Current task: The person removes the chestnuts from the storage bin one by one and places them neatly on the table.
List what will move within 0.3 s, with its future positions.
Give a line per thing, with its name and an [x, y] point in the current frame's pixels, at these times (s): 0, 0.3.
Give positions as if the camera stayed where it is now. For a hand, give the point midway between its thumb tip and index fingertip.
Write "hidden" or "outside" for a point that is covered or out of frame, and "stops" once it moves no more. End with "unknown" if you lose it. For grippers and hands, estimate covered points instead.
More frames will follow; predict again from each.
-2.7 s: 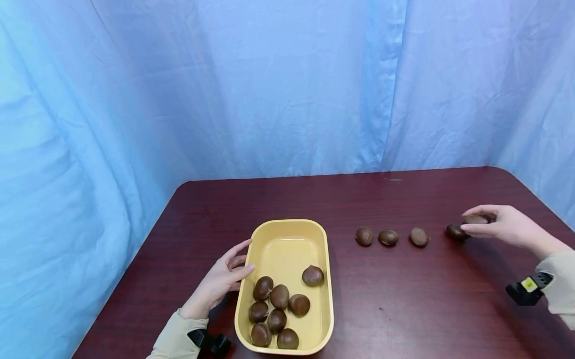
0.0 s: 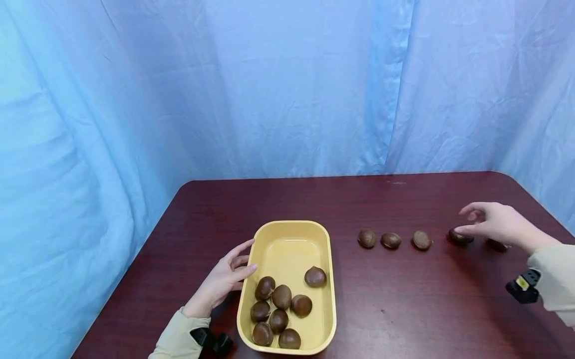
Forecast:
right hand: [459, 222] [421, 223]

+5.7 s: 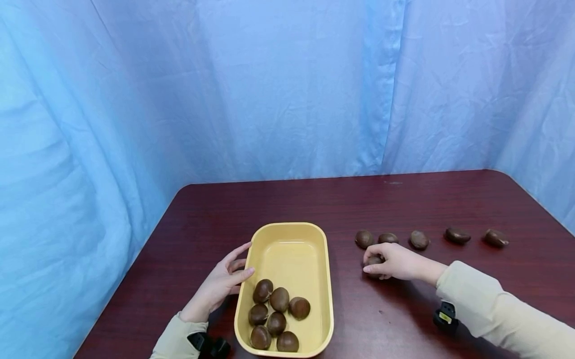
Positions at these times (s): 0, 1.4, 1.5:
right hand: [367, 268] [355, 239] [344, 236]

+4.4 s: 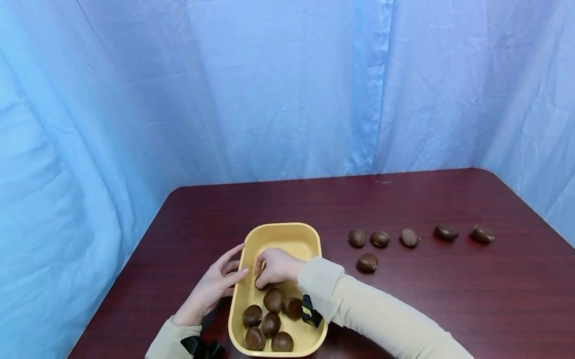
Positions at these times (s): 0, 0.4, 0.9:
brown chestnut: [261, 280] [265, 271] [262, 262]
right hand: [265, 280] [265, 274] [259, 263]

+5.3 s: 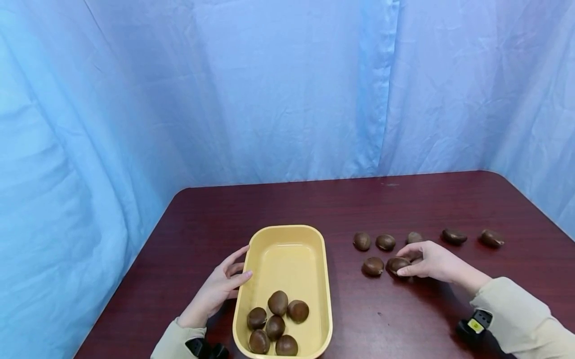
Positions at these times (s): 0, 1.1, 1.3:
right hand: [399, 265] [388, 253] [375, 251]

